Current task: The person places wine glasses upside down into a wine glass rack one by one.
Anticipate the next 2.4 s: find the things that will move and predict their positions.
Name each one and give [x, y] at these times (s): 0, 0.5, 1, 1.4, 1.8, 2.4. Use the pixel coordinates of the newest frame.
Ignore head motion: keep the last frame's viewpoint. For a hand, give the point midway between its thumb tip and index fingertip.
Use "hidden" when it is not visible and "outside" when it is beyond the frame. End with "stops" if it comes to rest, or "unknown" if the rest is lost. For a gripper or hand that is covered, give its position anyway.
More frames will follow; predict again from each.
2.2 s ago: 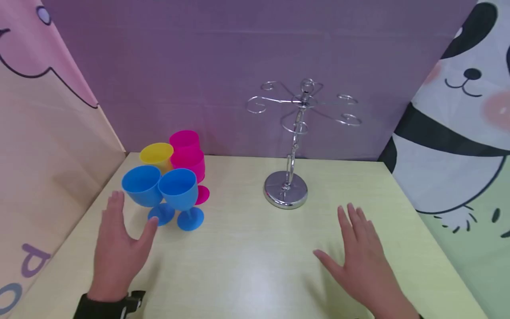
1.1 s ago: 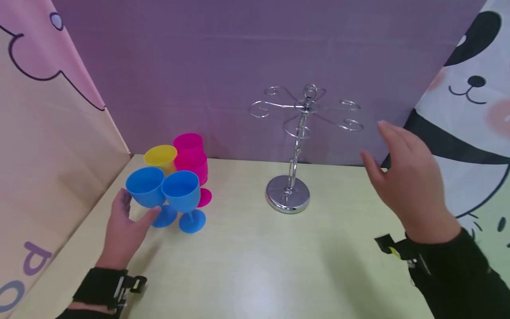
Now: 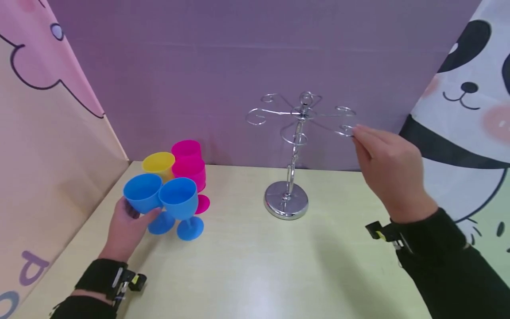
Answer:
blue plastic wine glass: [148, 200] [140, 205] [143, 218] [163, 226] [189, 228] [215, 237]
left hand: [149, 198] [139, 204] [142, 217] [165, 221] [191, 224] [217, 234]
right hand: [354, 135] [351, 138] [349, 139] [346, 140] [341, 144] [331, 147]

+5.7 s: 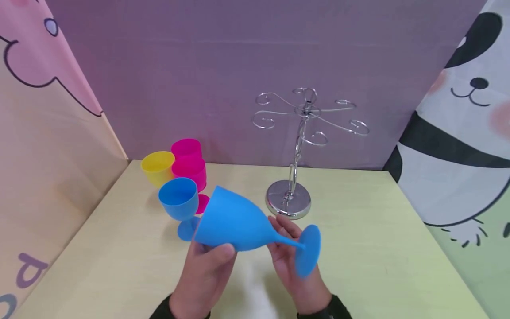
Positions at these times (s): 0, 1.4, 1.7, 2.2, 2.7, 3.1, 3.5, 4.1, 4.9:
blue plastic wine glass: hidden [252, 217] [261, 216] [272, 224] [281, 231] [277, 234] [273, 237] [273, 239] [263, 229]
right hand: [288, 217] [289, 207] [297, 205] [306, 202] [298, 203] [286, 207] [278, 214] [277, 217] [290, 227]

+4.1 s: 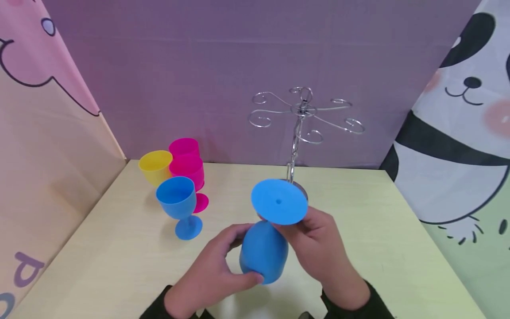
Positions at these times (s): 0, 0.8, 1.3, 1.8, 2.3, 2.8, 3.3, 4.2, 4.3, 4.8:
blue plastic wine glass: [269, 236] [259, 226] [265, 229] [274, 230] [293, 223] [319, 198] [323, 173] [310, 163] [307, 163] [296, 166]
left hand: [261, 247] [255, 236] [258, 238] [265, 240] [285, 232] [307, 209] [311, 184] [300, 176] [299, 176] [290, 179]
right hand: [273, 214] [286, 224] [277, 236] [284, 238] [303, 230] [328, 206] [333, 183] [320, 172] [318, 172] [309, 174]

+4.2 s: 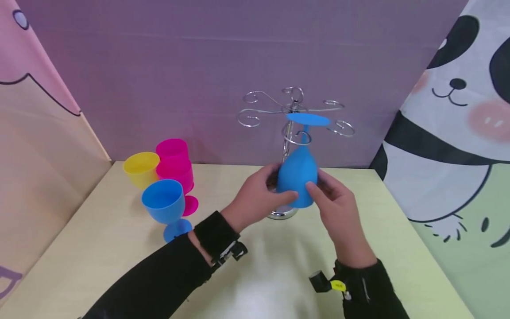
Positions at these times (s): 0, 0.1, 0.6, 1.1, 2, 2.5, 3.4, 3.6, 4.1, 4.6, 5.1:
blue plastic wine glass: [301, 165] [299, 165] [288, 167] [295, 171] stops
left hand: [292, 178] [290, 178] [281, 180] [285, 184] [287, 186] [285, 187] [239, 216] [222, 227] [205, 231] [179, 223] [157, 210]
right hand: [312, 174] [309, 173] [301, 175] [306, 179] [309, 183] [315, 183] [321, 205] [317, 209] [318, 217] [334, 197] [344, 148]

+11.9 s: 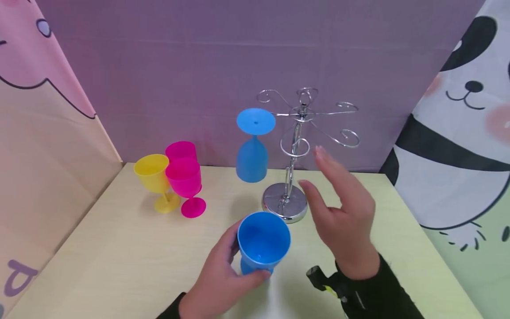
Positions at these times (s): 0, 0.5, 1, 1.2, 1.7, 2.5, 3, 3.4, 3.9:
blue plastic wine glass: hidden [259, 240] [254, 237] [258, 241] [259, 236] [240, 221] [247, 217] [250, 216] [256, 215]

